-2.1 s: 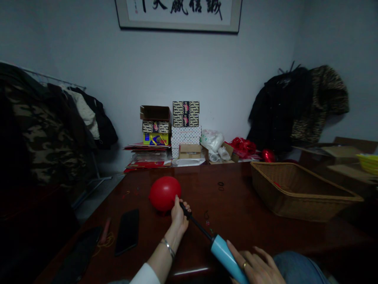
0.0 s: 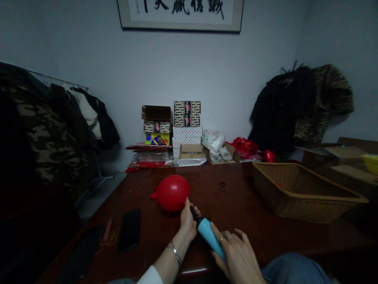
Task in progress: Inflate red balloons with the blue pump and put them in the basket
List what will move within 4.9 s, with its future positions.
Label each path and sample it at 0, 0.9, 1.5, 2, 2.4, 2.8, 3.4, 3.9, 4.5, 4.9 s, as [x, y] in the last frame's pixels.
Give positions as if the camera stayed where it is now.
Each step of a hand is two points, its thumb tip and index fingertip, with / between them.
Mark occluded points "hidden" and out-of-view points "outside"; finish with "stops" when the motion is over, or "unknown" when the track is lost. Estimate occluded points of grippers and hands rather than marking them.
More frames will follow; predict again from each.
red inflated balloon: [173, 193] [165, 192] [173, 194] [170, 191] [162, 191] [166, 190] [166, 185] [174, 176] [174, 187] [169, 181]
blue hand pump: [210, 237] [223, 254] [211, 238] [211, 240] [220, 251] [213, 241] [206, 233] [220, 237] [205, 223] [217, 240]
left hand: [187, 197]/[191, 205] [179, 192]/[183, 200] [188, 197]/[192, 206] [185, 194]/[188, 203] [177, 191]/[181, 199] [181, 193]/[185, 201] [179, 188]/[183, 197] [183, 178]/[187, 186] [187, 184]/[189, 192] [184, 182]/[187, 189]
right hand: [220, 250]/[212, 226] [237, 271]/[226, 243] [221, 252]/[213, 226] [222, 257]/[213, 230] [234, 269]/[223, 240] [224, 257]/[214, 230] [215, 250]/[208, 223] [230, 253]/[222, 225] [213, 237]/[209, 211] [229, 258]/[222, 227]

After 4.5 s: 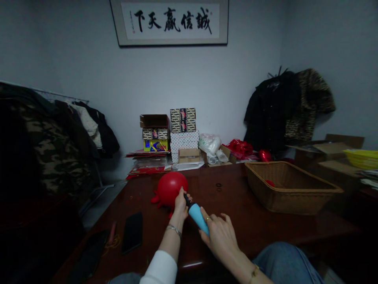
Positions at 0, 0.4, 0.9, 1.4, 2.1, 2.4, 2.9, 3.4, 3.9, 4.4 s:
red inflated balloon: [171, 189] [167, 183] [169, 183] [179, 188] [173, 186] [173, 188] [174, 185] [172, 185] [175, 185] [180, 188]
blue hand pump: [198, 218] [208, 231] [212, 236] [204, 223] [215, 237] [206, 222] [207, 221] [220, 239] [212, 226] [209, 220]
left hand: [183, 185]/[185, 193] [180, 183]/[183, 190] [181, 185]/[185, 192] [189, 190]/[192, 196] [183, 186]/[186, 191] [188, 188]/[190, 194] [189, 188]/[191, 193] [183, 183]/[186, 191] [190, 188]/[192, 194] [193, 191]/[195, 196]
right hand: [205, 230]/[202, 208] [218, 246]/[212, 220] [222, 251]/[214, 225] [212, 236]/[209, 213] [225, 253]/[216, 227] [215, 234]/[210, 213] [215, 236]/[211, 213] [232, 257]/[222, 229] [222, 238]/[215, 216] [218, 233]/[213, 212]

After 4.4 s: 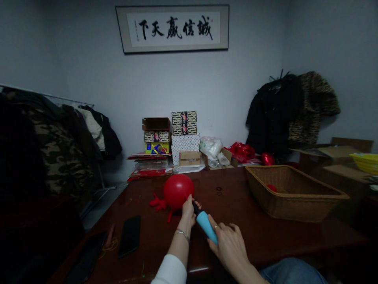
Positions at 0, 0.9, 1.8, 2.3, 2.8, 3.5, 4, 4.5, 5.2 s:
red inflated balloon: [178, 191] [167, 189] [174, 191] [169, 190] [174, 191] [180, 192] [170, 195] [171, 192] [177, 187]
blue hand pump: [206, 225] [220, 246] [204, 227] [220, 249] [221, 249] [206, 226] [213, 237] [225, 251] [207, 226]
left hand: [191, 195]/[193, 200] [183, 189]/[185, 196] [189, 194]/[190, 200] [183, 190]/[186, 197] unknown
right hand: [215, 238]/[210, 216] [231, 263]/[221, 235] [212, 240]/[208, 218] [231, 266]/[222, 237] [232, 265]/[221, 236] [215, 239]/[209, 217] [223, 251]/[215, 226] [238, 266]/[228, 240] [218, 239]/[211, 220]

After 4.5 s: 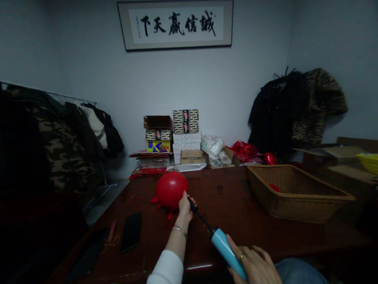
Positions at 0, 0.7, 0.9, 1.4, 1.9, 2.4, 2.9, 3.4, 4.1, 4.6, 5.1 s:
red inflated balloon: [172, 190] [177, 185] [173, 188] [174, 188] [174, 188] [176, 189] [172, 186] [172, 188] [174, 192] [178, 187] [170, 196]
blue hand pump: [224, 249] [207, 224] [207, 227] [226, 251] [215, 235] [207, 226] [224, 247] [214, 233] [210, 229] [222, 241] [249, 215]
left hand: [185, 189]/[188, 196] [191, 193]/[194, 200] [189, 193]/[192, 200] [186, 190]/[190, 197] [189, 191]/[192, 198] [189, 192]/[192, 200] [186, 189]/[188, 196] [189, 190]/[191, 198] [192, 195]/[193, 201] [186, 194]/[189, 197] [189, 196]/[189, 202]
right hand: [237, 265]/[228, 238] [218, 237]/[211, 218] [217, 240]/[211, 219] [237, 269]/[229, 241] [225, 248]/[217, 224] [215, 240]/[210, 217] [235, 263]/[226, 235] [224, 247]/[216, 222] [218, 242]/[213, 220] [232, 256]/[225, 231] [253, 225]/[254, 213]

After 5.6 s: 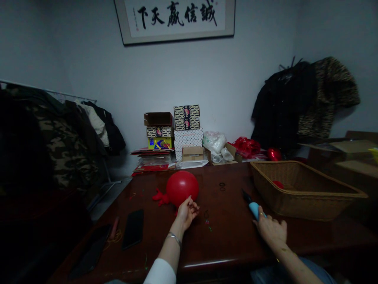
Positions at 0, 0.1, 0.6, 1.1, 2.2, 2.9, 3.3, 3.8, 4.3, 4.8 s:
red inflated balloon: [182, 189] [183, 189] [187, 189] [204, 191] [192, 219] [190, 217] [189, 213] [188, 221] [186, 225] [186, 225]
blue hand pump: [255, 210] [255, 210] [265, 220] stops
left hand: [191, 197]/[189, 205] [192, 197]/[189, 206] [194, 198]/[191, 207] [204, 205]/[198, 216] [192, 215]/[199, 206] [191, 211]/[194, 204] [184, 211]/[190, 203] [186, 216]/[190, 209] [189, 212]/[194, 206] [188, 209]/[192, 206]
right hand: [259, 219]/[261, 208] [259, 219]/[260, 207] [249, 214]/[249, 200] [201, 211]/[198, 188] [196, 222]/[198, 196] [189, 221]/[196, 195] [196, 223]/[199, 197] [184, 233]/[193, 200] [196, 237]/[200, 195] [215, 222]/[214, 214]

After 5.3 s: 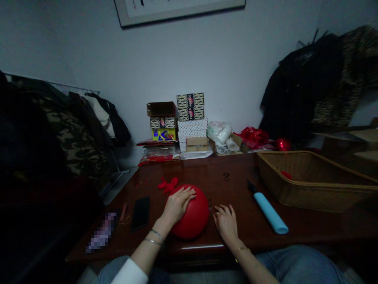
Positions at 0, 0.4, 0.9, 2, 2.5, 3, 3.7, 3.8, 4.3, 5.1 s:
small dark rubber band: [210, 204] [209, 198] [196, 196] [200, 191] [198, 193] [196, 194] hidden hidden hidden hidden
left hand: [192, 198]/[197, 194] [194, 197]/[198, 193] [193, 197]/[197, 189] [195, 197]/[199, 191] [193, 196]/[196, 195] [193, 197]/[197, 195] [193, 197]/[194, 195] [191, 196]/[192, 195] [192, 195]/[193, 197] [185, 202]/[191, 198]
right hand: [214, 215]/[212, 216] [213, 199]/[210, 199] [199, 199]/[196, 199] [203, 193]/[200, 193] [201, 193]/[197, 195] [198, 199]/[199, 204] [198, 194]/[200, 184] [194, 200]/[197, 187] [185, 202]/[184, 191] [188, 203]/[182, 203]

